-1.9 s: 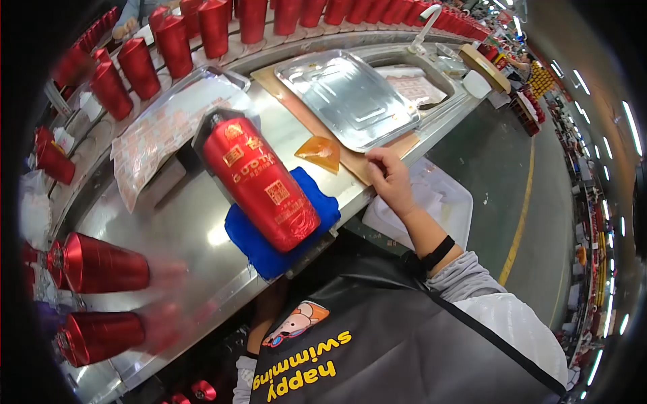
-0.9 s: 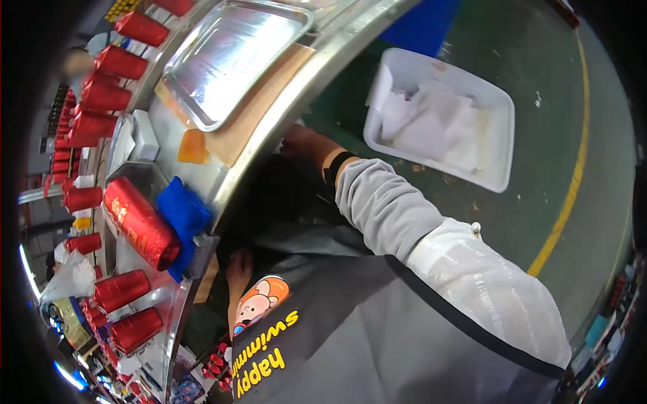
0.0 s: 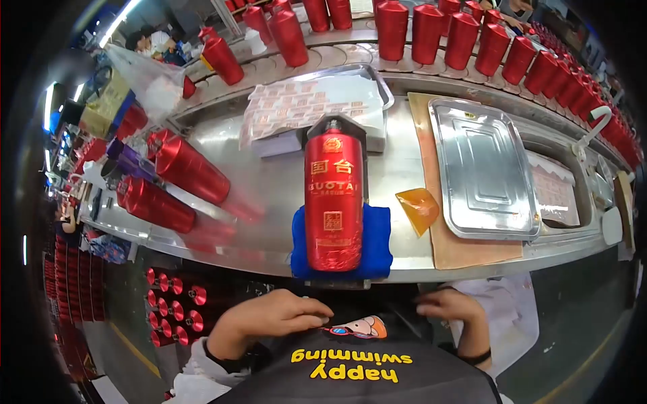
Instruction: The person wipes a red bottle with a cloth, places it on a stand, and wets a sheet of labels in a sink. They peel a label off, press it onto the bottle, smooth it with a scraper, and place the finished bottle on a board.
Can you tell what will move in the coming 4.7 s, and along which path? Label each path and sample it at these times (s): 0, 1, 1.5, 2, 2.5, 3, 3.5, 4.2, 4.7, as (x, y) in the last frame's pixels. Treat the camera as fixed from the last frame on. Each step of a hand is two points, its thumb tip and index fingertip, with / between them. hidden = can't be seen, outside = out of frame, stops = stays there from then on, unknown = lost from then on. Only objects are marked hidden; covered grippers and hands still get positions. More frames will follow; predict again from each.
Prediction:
red bottle with gold label: (334, 198) (327, 207) (366, 190) (186, 312) (160, 373) (163, 352) (168, 350) (111, 339) hidden
red bottle: (190, 169) (190, 169) (190, 169) (190, 169) (190, 169) (190, 169) (190, 169) (188, 182) (330, 217)
orange plastic scraper: (418, 209) (384, 182) (439, 186) (365, 199) (280, 216) (343, 216) (286, 228) hidden hidden
left hand: (319, 323)/(327, 314) (327, 180)/(330, 141) (354, 116)/(364, 126) (152, 270)/(155, 255) (141, 373)/(142, 374) (148, 352)/(150, 357) (147, 348)/(149, 358) (140, 249)/(121, 219) (296, 161)/(328, 166)
right hand: (421, 312)/(417, 301) (373, 163)/(376, 143) (429, 160)/(424, 149) (407, 148)/(386, 130) (253, 203)/(245, 178) (312, 204)/(317, 178) (257, 221)/(250, 184) (160, 169)/(165, 156) (336, 150)/(343, 134)

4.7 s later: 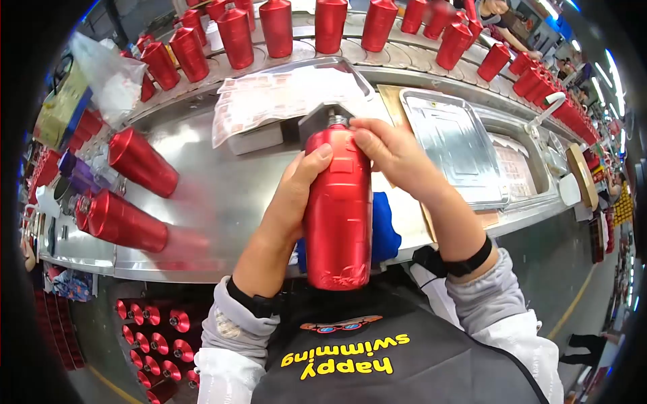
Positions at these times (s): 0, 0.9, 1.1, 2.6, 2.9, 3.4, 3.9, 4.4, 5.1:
red bottle: (338, 205) (340, 187) (337, 188) (335, 186) (337, 186) stops
left hand: (323, 143)/(344, 150) (310, 131)/(342, 136) (304, 135)/(339, 140) (289, 138)/(322, 144) (274, 133)/(289, 135) (262, 135)/(260, 115) (236, 143)/(233, 126) (223, 163)/(220, 149) (198, 141)/(192, 131)
right hand: (353, 133)/(350, 120) (381, 90)/(358, 84) (376, 88)/(354, 83) (500, 184)/(497, 180) (504, 167)/(502, 162) (502, 157)/(500, 152) (501, 163)/(492, 151) (492, 156)/(480, 148) (500, 151)/(497, 149)

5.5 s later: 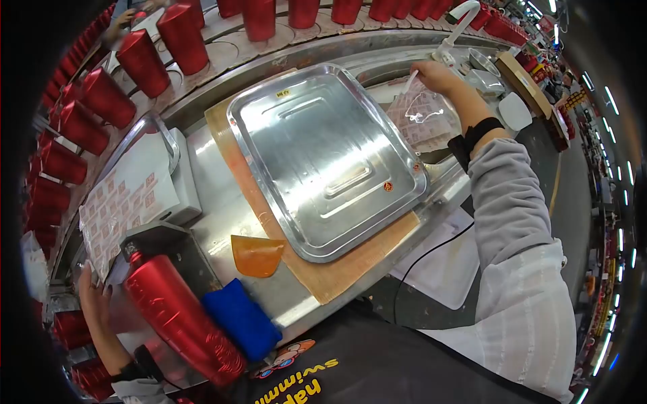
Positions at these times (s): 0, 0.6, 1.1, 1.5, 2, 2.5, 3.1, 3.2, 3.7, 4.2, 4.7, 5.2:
sheet of small square labels: (126, 200) (124, 205) (38, 235) hidden hidden hidden hidden hidden (42, 170) (113, 202) (125, 191) (125, 191)
sheet of small square labels: (422, 116) (277, 46) (74, 117) (100, 186) (121, 158) (74, 212) (102, 218) (107, 213) (100, 225) hidden hidden hidden
sheet of large GUOTAI labels: hidden (418, 117) (418, 117) (418, 117) (418, 117) (418, 117) (418, 117) (418, 117) (418, 117) (418, 117) (418, 117) (402, 115)
left hand: (84, 268)/(90, 262) (78, 246)/(81, 246) unknown
right hand: (418, 77)/(412, 73) outside unknown

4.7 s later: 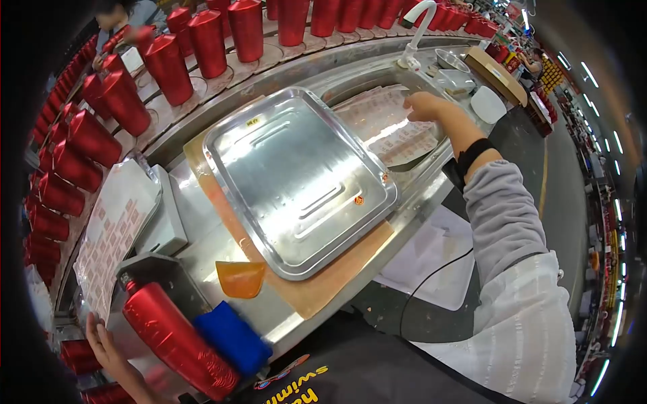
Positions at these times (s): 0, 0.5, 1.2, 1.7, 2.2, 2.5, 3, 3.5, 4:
sheet of large GUOTAI labels: (387, 126) (373, 128) (368, 100) (391, 48) (301, 17) (247, 13) (255, 23) (274, 61) (286, 135)
left hand: (95, 326)/(89, 313) (121, 363)/(115, 353) (125, 353)/(119, 343) (127, 353)/(121, 340) (91, 288)/(81, 247) (167, 158)/(157, 128) (106, 112)/(124, 93) (129, 79)/(141, 77) (187, 98)/(190, 98)
right hand: (409, 118)/(402, 106) (361, 111)/(347, 104) (377, 74)/(372, 73) outside outside unknown

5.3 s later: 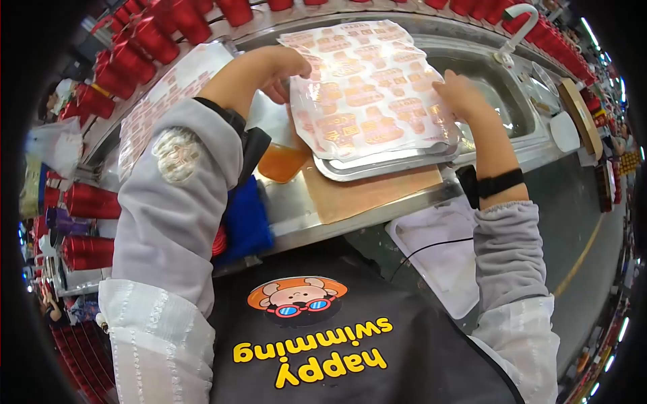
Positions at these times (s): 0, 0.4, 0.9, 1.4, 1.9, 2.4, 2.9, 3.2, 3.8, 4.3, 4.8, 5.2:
red bottle: (218, 240) (218, 240) (192, 192) (200, 199) (201, 209) (198, 209) (199, 209) (195, 206) (192, 201) (202, 196) (201, 194) (189, 196)
orange plastic scraper: (282, 163) (269, 149) hidden hidden hidden hidden hidden hidden hidden hidden hidden hidden
sheet of large GUOTAI labels: (366, 93) (338, 80) stops
clear gold GUOTAI label: hidden hidden hidden (375, 36) (375, 36) (376, 38) (383, 32) (421, 32) (445, 77) (275, 73) (156, 174) (171, 180)
left hand: (309, 75)/(299, 72) (150, 139)/(122, 96) (220, 265)/(164, 199) (223, 266)/(172, 205) (213, 274)/(171, 218) (224, 274)/(170, 216) (226, 280)/(171, 221) (218, 277)/(161, 217) (221, 268)/(163, 208) (221, 254)/(161, 202) (216, 255)/(164, 198) (151, 199)/(157, 162)
right hand: (432, 82)/(438, 84) (264, 176)/(256, 160) (269, 150)/(262, 144) (390, 30)/(399, 29) (386, 31)/(392, 28) (381, 30)/(387, 25) (388, 21)/(393, 19) (424, 31)/(431, 33) (453, 77)/(456, 74) (290, 64)/(298, 55) (145, 161)/(154, 151) (159, 167)/(167, 155)

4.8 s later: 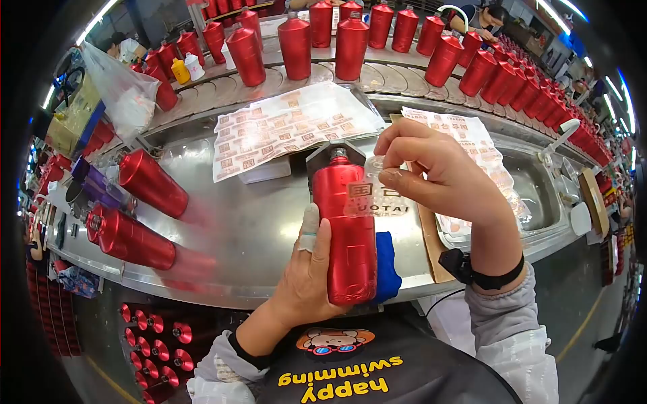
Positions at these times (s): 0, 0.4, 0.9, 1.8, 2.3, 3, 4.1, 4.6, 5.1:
orange plastic scraper: hidden hidden hidden (378, 196) (378, 197) (377, 195) (376, 186) (384, 181) (383, 198)
clear gold GUOTAI label: (374, 196) (351, 207) (346, 204) (342, 209) (342, 210) (341, 209) (342, 205) (341, 203) (349, 208)
left hand: (358, 294)/(327, 222) (331, 218)/(310, 179) (344, 209)/(310, 174) (345, 169)/(327, 157) (345, 170)/(330, 160) (340, 165)/(332, 158) (316, 164)/(325, 153) (319, 169)/(324, 155) (337, 179)/(340, 174)
right hand: (388, 179)/(400, 175) (358, 189)/(366, 181) (356, 178)/(363, 174) (361, 201)/(363, 168) (362, 202)/(365, 167) (362, 199)/(364, 166) (363, 165)/(363, 158) (369, 165)/(368, 158) (373, 174)/(372, 163)

